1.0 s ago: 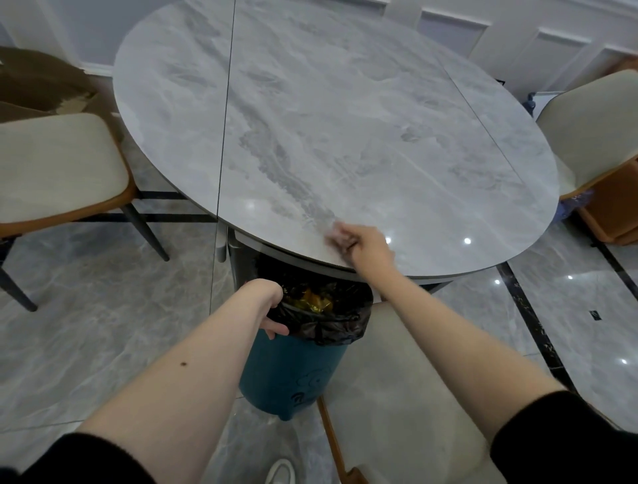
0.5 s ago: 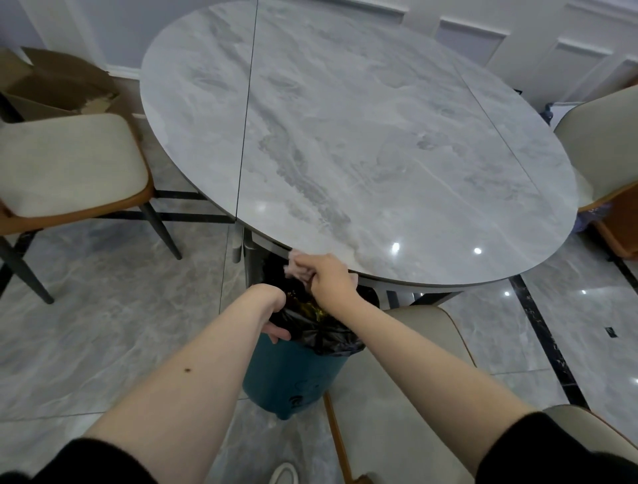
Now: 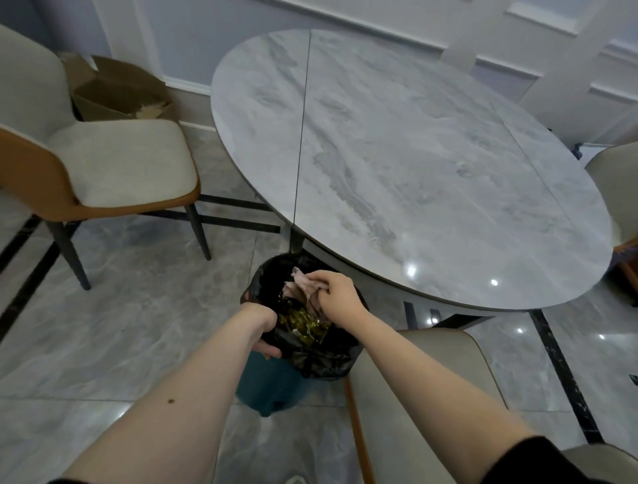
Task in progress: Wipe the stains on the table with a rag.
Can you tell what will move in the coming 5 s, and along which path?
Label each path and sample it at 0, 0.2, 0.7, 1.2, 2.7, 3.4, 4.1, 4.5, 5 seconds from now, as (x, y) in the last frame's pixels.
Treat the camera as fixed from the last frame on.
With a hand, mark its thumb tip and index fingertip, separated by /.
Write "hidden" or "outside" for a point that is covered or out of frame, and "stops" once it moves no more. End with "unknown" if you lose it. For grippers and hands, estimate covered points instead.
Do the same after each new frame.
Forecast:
teal trash bin with black liner: (297, 334) (255, 347) (211, 356) (224, 364) (225, 362) (225, 362) (225, 362) (225, 362) hidden
pink rag: (303, 289) (261, 300) (222, 329) (232, 350) (217, 310) (229, 252) (208, 253) (31, 198) outside
left hand: (274, 325)/(273, 327) (227, 363)/(225, 367) (188, 371)/(185, 373) (206, 386)/(206, 390) (213, 302)/(211, 309) (204, 231)/(204, 233) (191, 250)/(184, 240) outside outside
right hand: (315, 286)/(303, 279) (273, 302)/(259, 292) (229, 322)/(224, 319) (237, 341)/(236, 338) (221, 314)/(223, 306) (235, 252)/(239, 250) (211, 240)/(215, 237) (59, 190)/(58, 175) outside

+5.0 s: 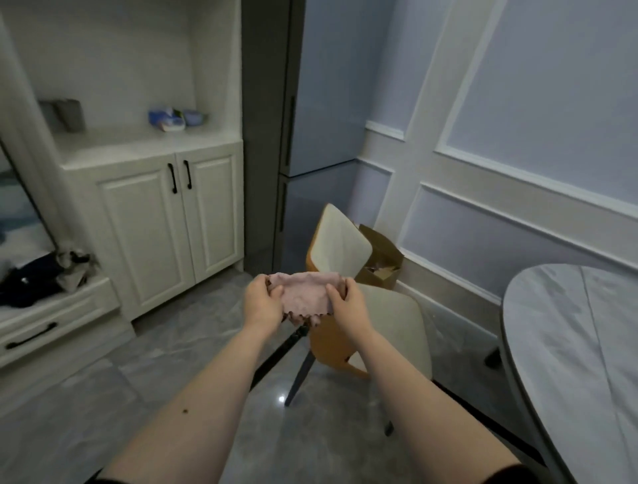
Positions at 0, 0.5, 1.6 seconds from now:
pink rag: (305, 296) (237, 185) (219, 122)
left hand: (276, 286)/(278, 285) (215, 182)/(207, 182) (212, 117)/(215, 117)
right hand: (327, 285)/(327, 285) (251, 174)/(255, 178) (230, 121)/(231, 116)

